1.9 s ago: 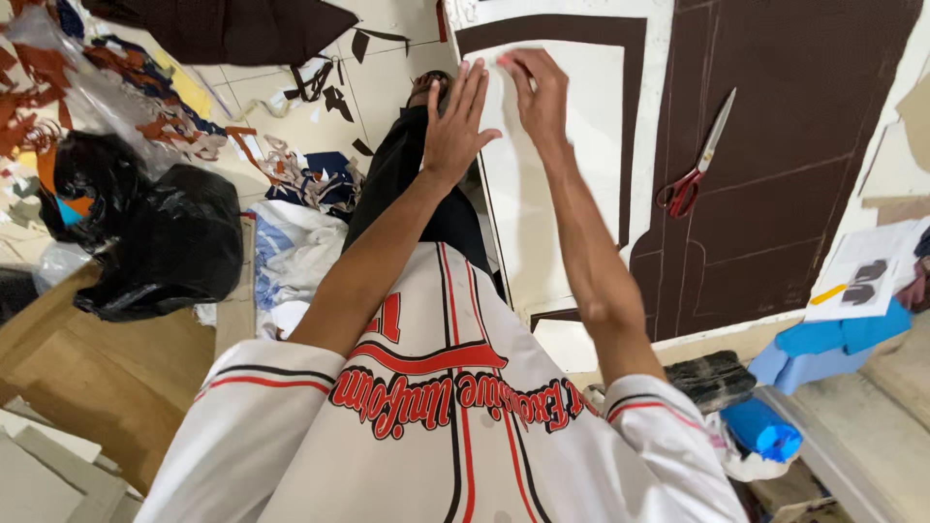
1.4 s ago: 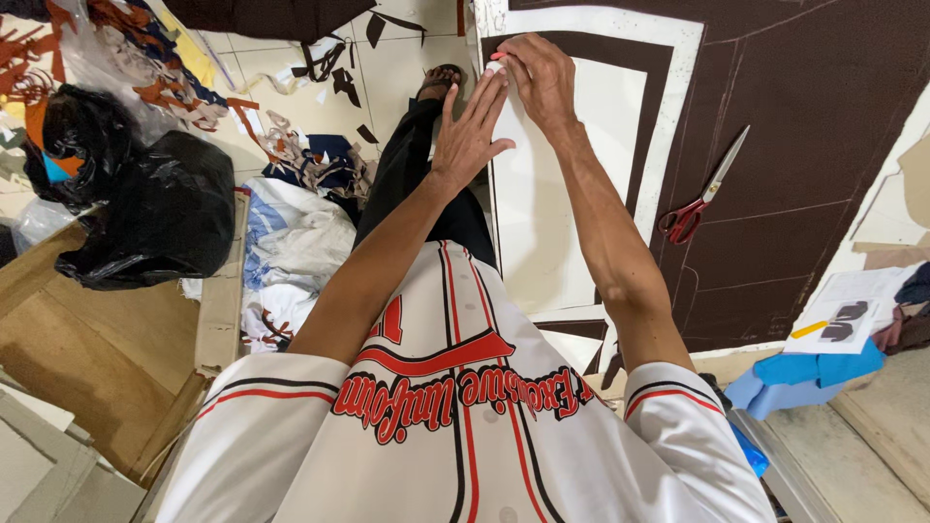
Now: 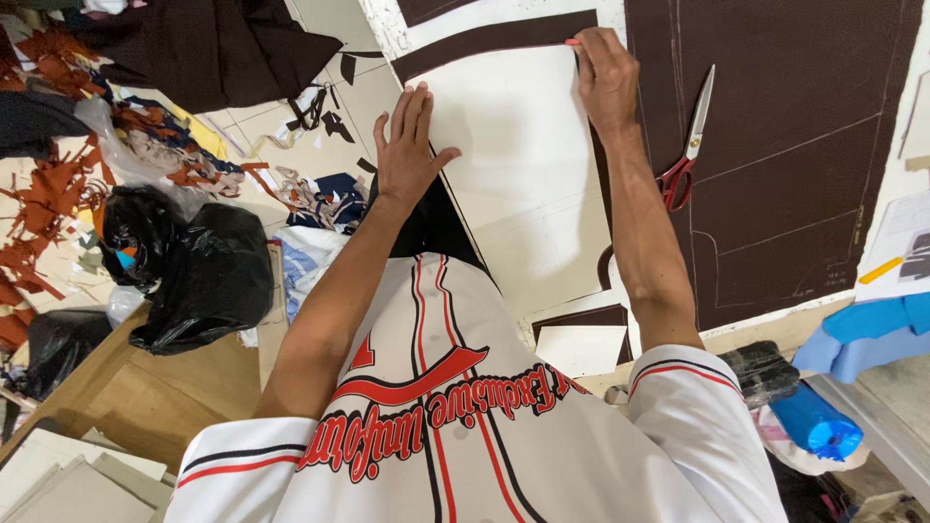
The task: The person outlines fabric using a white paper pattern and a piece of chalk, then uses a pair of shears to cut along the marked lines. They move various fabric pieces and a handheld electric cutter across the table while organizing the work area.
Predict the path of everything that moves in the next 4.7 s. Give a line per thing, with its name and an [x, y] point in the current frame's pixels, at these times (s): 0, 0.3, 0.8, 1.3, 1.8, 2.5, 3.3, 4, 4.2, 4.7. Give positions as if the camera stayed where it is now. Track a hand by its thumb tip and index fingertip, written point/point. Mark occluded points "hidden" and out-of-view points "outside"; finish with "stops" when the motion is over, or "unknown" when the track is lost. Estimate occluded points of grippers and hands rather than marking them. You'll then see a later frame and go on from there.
large white paper pattern: [516, 171] [516, 171] [516, 171] [516, 171] [516, 171] [516, 171] [505, 204] [506, 201] [514, 205] [516, 203]
red tailor's chalk: [573, 42] [583, 39] [622, 52] [614, 102] [604, 53] [567, 216] hidden hidden hidden hidden
left hand: [461, 154]/[428, 95] [461, 155]/[426, 95] [486, 135]/[466, 85] [543, 117]/[578, 54] [538, 123]/[580, 50] [537, 134]/[578, 58] [450, 152]/[456, 74] [455, 155]/[444, 70] [461, 151]/[451, 68] [463, 134]/[450, 67]
right hand: [581, 40]/[576, 31] [590, 32]/[586, 24] [624, 51]/[624, 42] [618, 94]/[617, 86] [610, 36]/[608, 30] [575, 205]/[572, 209] [516, 344]/[523, 337] [510, 327]/[521, 327] [513, 322]/[525, 325] [532, 318]/[520, 326]

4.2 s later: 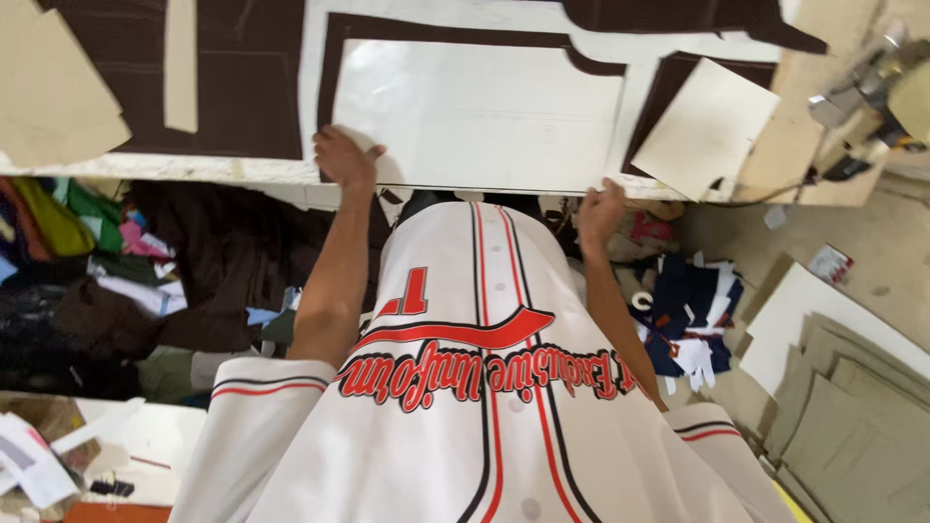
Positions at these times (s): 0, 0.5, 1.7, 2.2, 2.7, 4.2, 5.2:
long curved cardboard strip: [180, 51] [180, 51] [180, 51] [180, 51] [189, 18] [435, 48] [434, 52]
right hand: [592, 178]/[607, 166] [600, 155]/[605, 172] outside [514, 150]/[524, 129] [514, 147]/[521, 127] [549, 65]/[551, 32] [536, 74]/[540, 41]

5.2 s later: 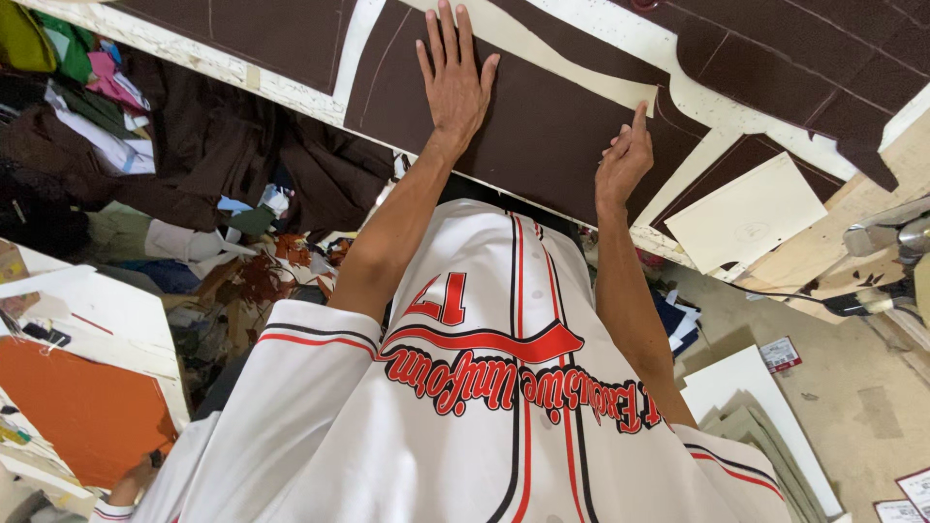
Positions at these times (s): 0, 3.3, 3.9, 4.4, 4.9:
large white paper pattern: hidden [531, 81] [528, 87] [529, 80] [601, 11]
long curved cardboard strip: [535, 51] hidden [308, 114] [322, 109] [251, 120]
left hand: [503, 37]/outside [241, 59]/[242, 58] [306, 112]/[313, 108] [326, 115]/[335, 109] [281, 139]/[283, 130]
right hand: [627, 117]/[648, 87] [662, 179]/[666, 172] [649, 175]/[655, 172] [644, 175]/[649, 177] [713, 152]/[734, 140]

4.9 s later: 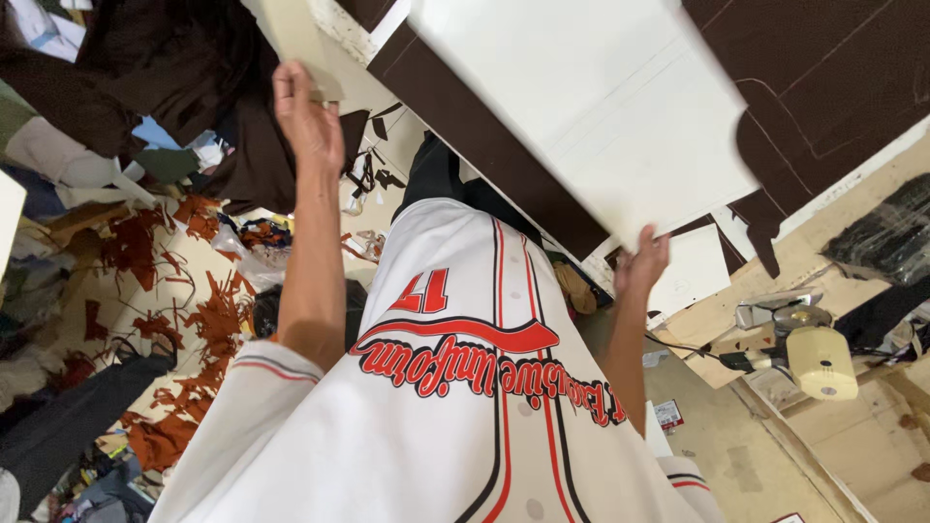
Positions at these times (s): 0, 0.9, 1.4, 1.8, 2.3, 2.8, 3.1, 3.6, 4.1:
large white paper pattern: [596, 90] outside hidden hidden hidden hidden hidden hidden hidden
long curved cardboard strip: [291, 29] [521, 46] [540, 116] [543, 96] [560, 90] [538, 72] [542, 58] [543, 63] [555, 66]
left hand: [303, 65]/[305, 60] [403, 106]/[402, 103] [443, 89]/[446, 83] [457, 26]/[466, 18] [487, 6]/[489, 0] unknown
right hand: [652, 222]/[664, 221] outside outside [621, 206]/[627, 199] [606, 187]/[620, 168] [604, 181]/[615, 160] [604, 185]/[616, 164] [606, 188]/[615, 166] [599, 194]/[613, 170]

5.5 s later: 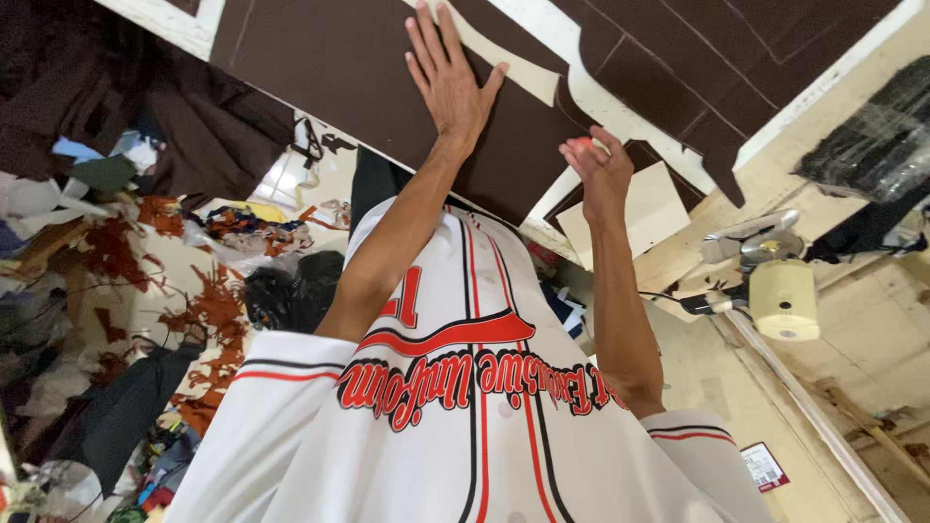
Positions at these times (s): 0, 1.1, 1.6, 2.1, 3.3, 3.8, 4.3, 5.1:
red tailor's chalk: [580, 148] [543, 64] [563, 66] [535, 57] outside hidden hidden [454, 162]
long curved cardboard strip: [487, 48] [487, 48] [487, 48] [487, 48] [487, 48] [487, 48] [487, 48] outside
left hand: [511, 57]/[443, 5] [533, 62]/[451, 17] [534, 66]/[459, 24] [538, 67]/[459, 18] outside outside outside outside
right hand: [582, 147]/[585, 134] [547, 66]/[551, 62] [567, 66]/[568, 63] [537, 58]/[539, 53] outside unknown

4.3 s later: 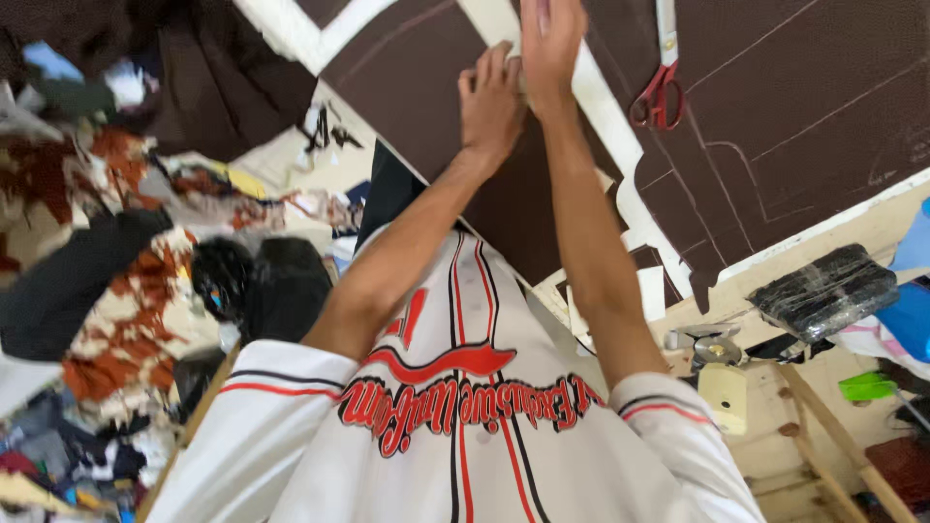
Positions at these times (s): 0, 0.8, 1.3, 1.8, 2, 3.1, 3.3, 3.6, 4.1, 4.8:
red tailor's chalk: hidden [489, 223] [517, 156] outside outside hidden hidden hidden hidden hidden
long curved cardboard strip: [497, 26] [522, 94] outside outside outside outside outside outside outside hidden
brown fabric panel: [472, 123] [472, 123] [472, 123] [472, 123] [472, 123] [483, 178] [482, 181] [484, 177] [484, 168] [486, 159]
left hand: [524, 90]/[519, 44] [487, 48]/[501, 40] outside outside [325, 23]/outside [456, 242]/[474, 230] [462, 242]/[475, 233] [468, 232]/[475, 231] [479, 230]/[487, 228] [402, 146]/[389, 139]
right hand: outside [492, 217]/[493, 220] [521, 149]/[520, 154] outside outside [521, 276]/[530, 281] [528, 275]/[529, 276] [531, 277]/[527, 280] [587, 275]/[523, 247] [591, 242]/[562, 231]

